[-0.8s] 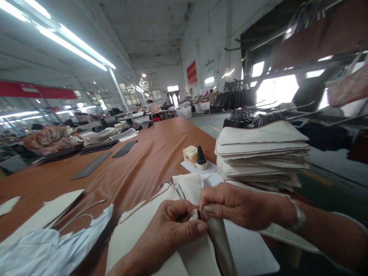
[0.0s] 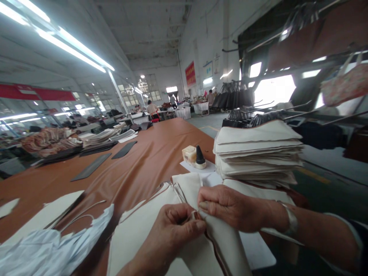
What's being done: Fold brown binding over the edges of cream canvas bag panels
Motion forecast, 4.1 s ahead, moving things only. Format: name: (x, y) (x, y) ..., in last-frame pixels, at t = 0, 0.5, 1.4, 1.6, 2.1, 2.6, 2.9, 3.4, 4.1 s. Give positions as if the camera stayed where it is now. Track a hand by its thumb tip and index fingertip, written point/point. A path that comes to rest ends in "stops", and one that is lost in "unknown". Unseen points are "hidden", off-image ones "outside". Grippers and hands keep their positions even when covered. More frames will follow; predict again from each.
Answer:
cream canvas bag panel with brown trim: (214, 250) (217, 254) (228, 258) (230, 259) (231, 256) (230, 253) (230, 254) (233, 257) (232, 260)
left hand: (209, 223)/(202, 232) (207, 222)/(199, 241) (212, 235)/(200, 253) (211, 237)/(200, 256) (214, 236)/(200, 242) (203, 229)/(206, 228) (201, 227)/(208, 229) (199, 231)/(205, 235) (202, 235)/(210, 237)
right hand: (199, 207)/(209, 215) (208, 224)/(205, 220) (213, 214)/(216, 231) (216, 233)/(224, 238) (215, 228)/(224, 231) (218, 222)/(214, 230) (217, 222)/(213, 232) (219, 230)/(220, 236) (219, 228)/(222, 235)

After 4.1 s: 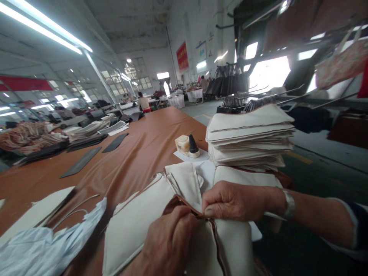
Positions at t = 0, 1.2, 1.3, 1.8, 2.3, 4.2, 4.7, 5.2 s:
cream canvas bag panel with brown trim: (219, 247) (209, 226) (222, 223) (253, 223) (251, 189) (247, 193) stops
cream canvas bag panel with brown trim: (133, 222) (133, 222) (133, 222) (133, 222) (133, 222) (103, 264) (154, 247) (155, 260)
left hand: (189, 226)/(197, 226) (215, 191)/(211, 198) (222, 198)/(219, 204) (257, 187)/(250, 188) (195, 164)/(196, 162) (136, 194)/(139, 202) (168, 223)/(167, 225) (168, 226)/(165, 232)
right hand: (207, 217)/(210, 222) (236, 199)/(235, 183) (238, 197)/(233, 183) (253, 190)/(239, 189) (262, 183)/(258, 171) (151, 186)/(143, 181) (174, 215)/(177, 214) (173, 218)/(176, 226)

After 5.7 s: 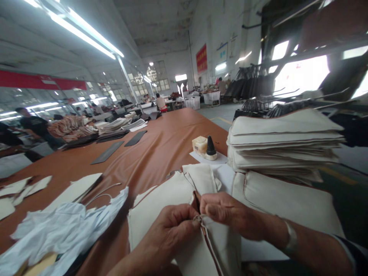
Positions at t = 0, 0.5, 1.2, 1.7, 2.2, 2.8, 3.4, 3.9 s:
cream canvas bag panel with brown trim: (207, 247) (210, 249) (213, 253) (216, 251) (214, 252) (216, 254) (226, 254) (230, 253)
left hand: (204, 220)/(198, 231) (204, 219)/(197, 228) (214, 225)/(203, 228) (211, 220)/(203, 230) (214, 223)/(204, 232) (212, 225)/(205, 231) (215, 230)/(206, 245) (223, 257)/(204, 235)
right hand: (205, 213)/(210, 222) (206, 219)/(209, 225) (211, 228)/(214, 223) (210, 220)/(211, 221) (214, 219)/(210, 222) (219, 228)/(211, 233) (219, 226)/(225, 237) (218, 228)/(229, 232)

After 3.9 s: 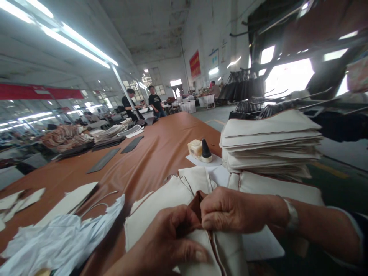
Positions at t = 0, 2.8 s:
cream canvas bag panel with brown trim: (216, 250) (205, 220)
right hand: (205, 227)/(217, 231) (211, 222)/(216, 220)

